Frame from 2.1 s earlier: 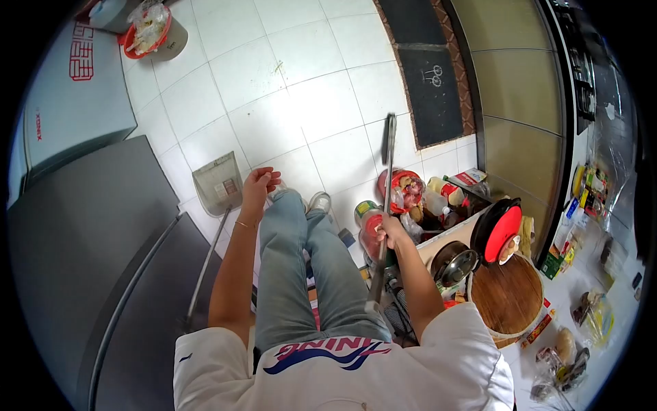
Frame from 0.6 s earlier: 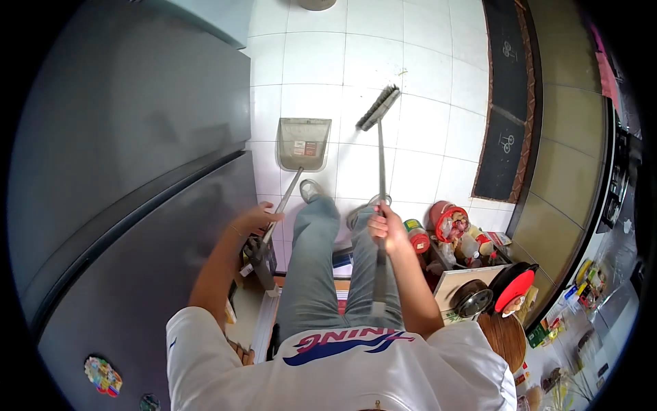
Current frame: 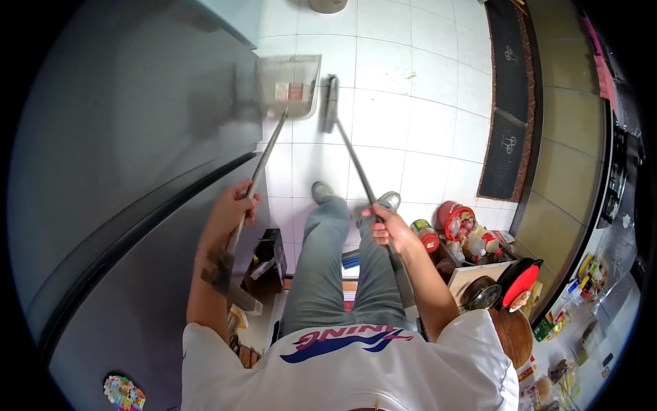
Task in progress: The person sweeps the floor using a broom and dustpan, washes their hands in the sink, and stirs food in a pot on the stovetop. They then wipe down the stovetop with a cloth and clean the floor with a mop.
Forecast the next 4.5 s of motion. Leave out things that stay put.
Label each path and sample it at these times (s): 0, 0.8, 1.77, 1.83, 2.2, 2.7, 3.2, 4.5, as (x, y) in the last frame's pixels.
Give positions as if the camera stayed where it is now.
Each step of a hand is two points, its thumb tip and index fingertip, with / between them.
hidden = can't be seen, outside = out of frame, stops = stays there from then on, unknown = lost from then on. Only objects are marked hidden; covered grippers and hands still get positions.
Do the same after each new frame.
long-handled broom: (357, 166) (438, 149) (472, 124) (474, 126) (478, 130) (443, 55) (449, 78) (478, 105)
long-handled translucent dustpan: (288, 89) (299, 54) (328, 93) (332, 96) (345, 104) (363, 100) (345, 98) (350, 96)
left hand: (254, 201)/(254, 184) (290, 193)/(282, 171) (339, 192)/(330, 173) (340, 192)/(332, 173) (351, 185)/(344, 168) (362, 160)/(362, 149) (328, 153)/(327, 143) (346, 149)/(341, 142)
right hand: (376, 207)/(369, 215) (464, 177)/(458, 170) (493, 148)/(488, 143) (495, 150)/(489, 144) (504, 173)/(498, 163) (450, 71)/(448, 66) (493, 114)/(482, 99) (514, 147)/(506, 132)

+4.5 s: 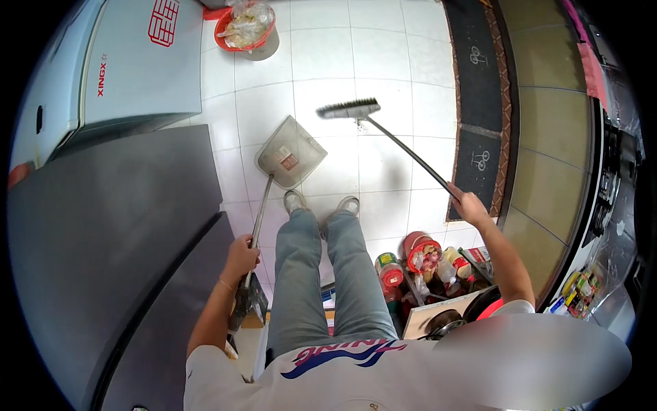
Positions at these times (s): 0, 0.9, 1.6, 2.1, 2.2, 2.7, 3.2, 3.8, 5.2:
long-handled broom: (413, 156) (353, 105) (380, 134) (421, 161) (433, 161) (372, 202) (397, 203) (366, 230) (402, 204)
long-handled translucent dustpan: (288, 155) (265, 154) (261, 158) (297, 157) (305, 157) (318, 155) (317, 156) (307, 171) (277, 183)
left hand: (257, 251)/(256, 239) (248, 252)/(246, 240) (244, 252)/(244, 243) (260, 236)/(262, 230) (264, 231)/(266, 224) (283, 185)/(280, 191) (275, 211)/(274, 212) (276, 219)/(273, 223) (246, 247)/(246, 247)
right hand: (457, 200)/(449, 183) (405, 137)/(394, 119) (434, 163)/(422, 147) (446, 221)/(448, 206) (446, 209)/(450, 196) (378, 248)/(385, 229) (412, 254)/(416, 234) (392, 273)/(391, 254) (408, 250)/(414, 235)

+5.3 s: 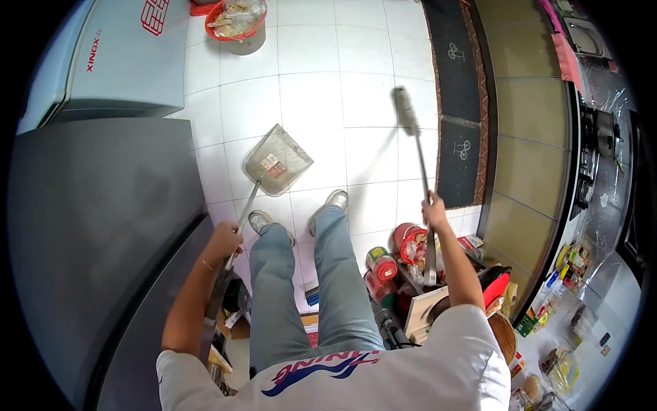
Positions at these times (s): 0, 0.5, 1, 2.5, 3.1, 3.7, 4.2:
long-handled broom: (423, 170) (378, 186) (330, 207) (281, 173) (250, 122) (191, 58) (218, 62)
long-handled translucent dustpan: (275, 163) (272, 168) (256, 170) (201, 138) (179, 103) (183, 93) (179, 80)
left hand: (241, 240)/(241, 241) (236, 233)/(236, 234) (227, 240)/(227, 240) (191, 193)/(191, 198) (172, 154)/(170, 160) (176, 165)/(176, 168) (162, 170)/(165, 168)
right hand: (424, 202)/(426, 193) (385, 228)/(390, 212) (359, 254)/(358, 233) (326, 212)/(321, 192) (284, 152)/(284, 134) (193, 80)/(204, 70) (225, 88)/(240, 83)

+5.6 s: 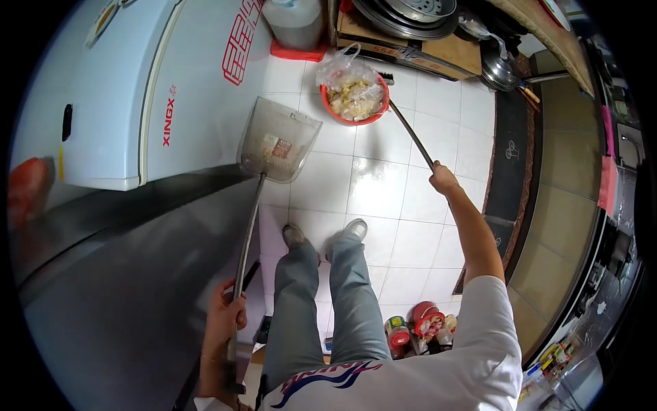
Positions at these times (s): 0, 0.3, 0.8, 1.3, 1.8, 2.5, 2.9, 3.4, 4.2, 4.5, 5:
long-handled broom: (417, 141) (423, 160) (410, 218) (412, 192) (349, 147) (438, 192) (475, 174) (429, 185) (490, 172) (477, 164) (436, 196)
long-handled translucent dustpan: (277, 143) (272, 128) (271, 128) (269, 149) (271, 153) (334, 102) (382, 116) (389, 119) (398, 120) (401, 124) (405, 125)
red-rimmed trash bin with plastic bag: (354, 95) (351, 106) (334, 153) (326, 180) stops
left hand: (241, 300)/(238, 284) (227, 295)/(223, 278) (228, 271)/(225, 254) (233, 275)/(230, 261) (236, 262)/(233, 251) (272, 177)/(270, 171) (316, 150)/(312, 148) (351, 123)/(344, 125) (345, 129)/(335, 128) (350, 129)/(344, 132) (351, 130)/(346, 130)
right hand: (435, 173)/(435, 167) (442, 201)/(443, 193) (431, 280)/(436, 271) (436, 256)/(439, 255) (364, 165)/(363, 158) (447, 242)/(447, 230) (476, 212)/(482, 196) (420, 215)/(424, 210) (483, 184)/(481, 187) (471, 177)/(470, 177) (450, 246)/(449, 234)

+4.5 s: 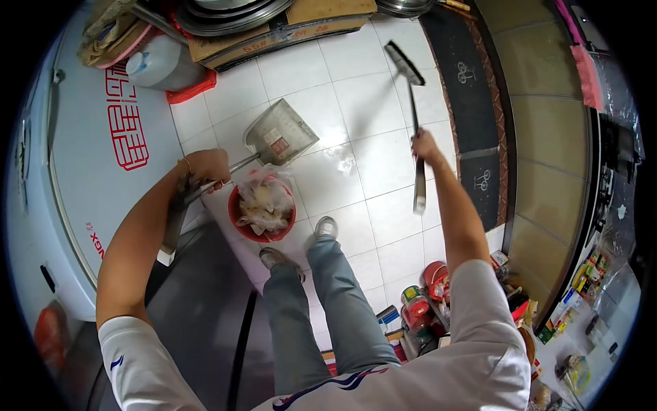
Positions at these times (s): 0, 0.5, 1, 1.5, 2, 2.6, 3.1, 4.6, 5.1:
long-handled broom: (415, 117) (366, 190) (433, 77) (386, 148) (363, 205) (371, 269) (368, 340) (368, 363) (368, 371)
long-handled translucent dustpan: (280, 137) (286, 135) (291, 126) (282, 128) (270, 144) (185, 208) (184, 356) (235, 332) (237, 328)
left hand: (224, 180)/(221, 187) (226, 180)/(222, 184) (228, 178)/(224, 183) (232, 178)/(229, 183) (226, 198)/(223, 203) (196, 298)/(197, 302) (241, 400)/(234, 391) (280, 380)/(273, 375) (274, 380)/(268, 375)
right hand: (412, 137)/(412, 136) (401, 244)/(399, 225) (428, 89)/(427, 90) (409, 185)/(404, 172) (398, 261)/(396, 240) (393, 324)/(394, 298) (384, 368)/(387, 345) (401, 384)/(401, 372) (392, 391)/(394, 375)

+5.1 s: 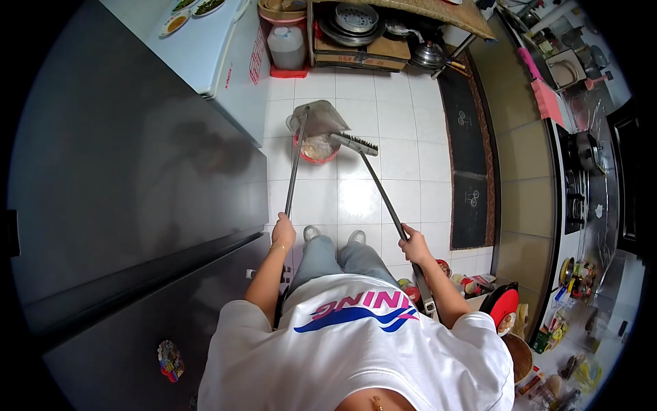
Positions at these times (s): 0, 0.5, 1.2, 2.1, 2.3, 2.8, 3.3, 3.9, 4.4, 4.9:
long-handled broom: (384, 197) (387, 201) (385, 197) (371, 190) (369, 189) (368, 178) (359, 178) (362, 179) (384, 173) (432, 185)
long-handled translucent dustpan: (314, 120) (314, 122) (316, 118) (309, 107) (309, 108) (306, 110) (314, 112) (315, 110) (312, 113) (390, 102)
left hand: (286, 224)/(283, 219) (283, 222)/(281, 217) (282, 228)/(276, 224) (273, 237)/(267, 234) unknown
right hand: (401, 242)/(403, 224) (401, 245)/(403, 228) (403, 243)/(404, 226) (376, 209)/(379, 195) (372, 209)/(375, 198) (372, 202)/(371, 198) (363, 197)/(362, 195) (368, 198)/(366, 194) (394, 192)/(396, 193) (436, 202)/(438, 204)

